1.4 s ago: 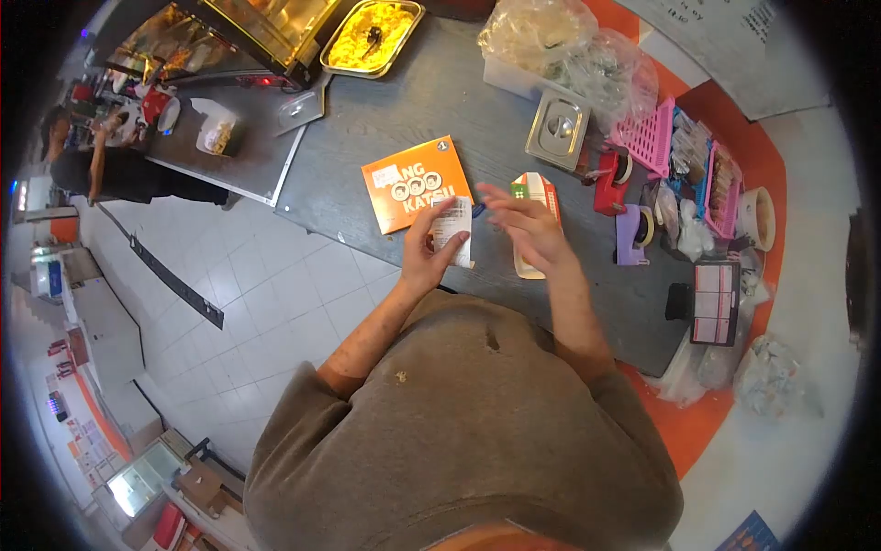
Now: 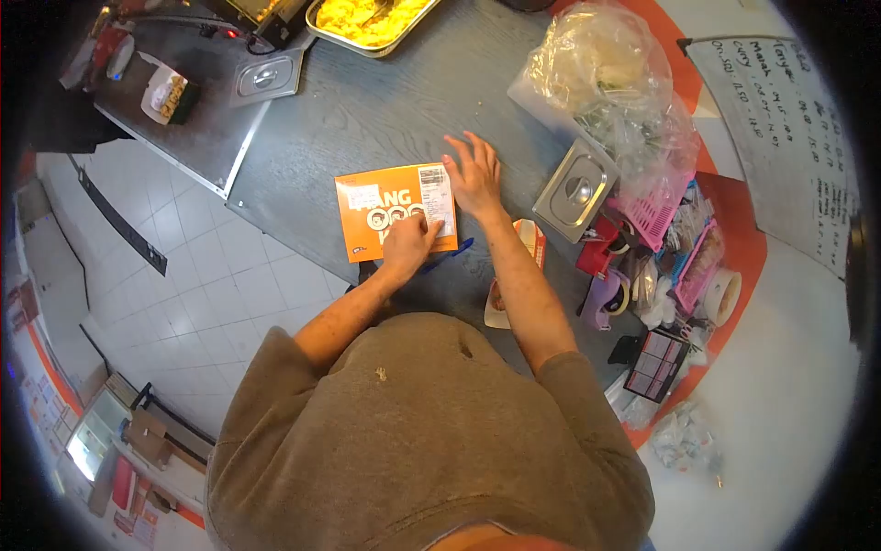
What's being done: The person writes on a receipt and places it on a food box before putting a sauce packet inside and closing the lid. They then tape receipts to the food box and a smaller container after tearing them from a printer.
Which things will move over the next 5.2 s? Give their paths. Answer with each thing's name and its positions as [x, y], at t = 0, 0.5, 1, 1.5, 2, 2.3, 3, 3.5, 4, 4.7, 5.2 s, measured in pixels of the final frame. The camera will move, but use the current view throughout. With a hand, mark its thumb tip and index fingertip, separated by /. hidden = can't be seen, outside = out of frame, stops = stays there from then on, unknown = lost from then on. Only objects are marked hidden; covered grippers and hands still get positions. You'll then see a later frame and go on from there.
white printed receipt: [438, 201] [437, 198] [436, 199] [437, 200] [438, 200] [440, 199] [453, 260] stops
flat orange food box: [395, 212] [395, 212] [395, 212] [395, 212] [395, 212] [401, 210] [425, 263] stops
small clamshell food box: [515, 275] [515, 275] [515, 275] [515, 275] [515, 275] [515, 275] [510, 271] [543, 322] [524, 311] [555, 338] [523, 292]
blue pen: [446, 256] [446, 256] [446, 256] [446, 256] [446, 256] [455, 253] [571, 327] [568, 330] stops
left hand: [441, 225]/[426, 232] [438, 257]/[440, 224] [433, 257]/[436, 225] [432, 258]/[438, 227] [430, 257]/[436, 225] [431, 262]/[440, 216] [516, 266]/[499, 236] [546, 300]/[564, 289] [514, 331]/[547, 317] [562, 327]/[557, 321] [496, 300]/[537, 295]
right hand: [451, 162]/[453, 144] [622, 342]/[623, 340] [605, 331]/[604, 326] [569, 321]/[570, 317] [453, 239]/[468, 254] [438, 259]/[446, 274] [565, 330]/[575, 330] [567, 315]/[583, 296] [522, 327]/[531, 312] [547, 359]/[562, 351] [506, 362]/[517, 355]

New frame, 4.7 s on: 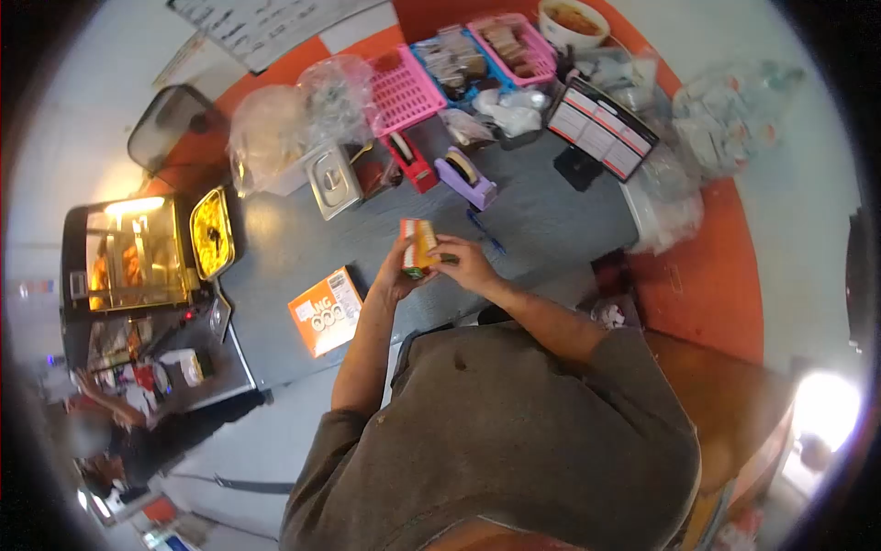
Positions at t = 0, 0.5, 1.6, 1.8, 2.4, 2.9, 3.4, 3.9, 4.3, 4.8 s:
small clamshell food box: [418, 248] [400, 254] [396, 268] stops
long white strip of printed labels: hidden hidden [572, 468] [565, 492] [578, 527] [569, 510] [559, 502] [558, 475] [566, 485] [597, 482]
small white order label: hidden hidden hidden hidden hidden hidden hidden outside outside [523, 528]
left hand: [410, 238]/[425, 237] [403, 279]/[406, 243] [532, 521]/[538, 502] outside/[585, 545] outside outside outside outside [527, 550]/[544, 550] [514, 534]/[526, 530]
right hand: [434, 266]/[432, 247] [447, 304]/[454, 290] [527, 510]/[532, 502] [524, 541]/[534, 535] outside outside outside outside outside [523, 534]/[535, 534]

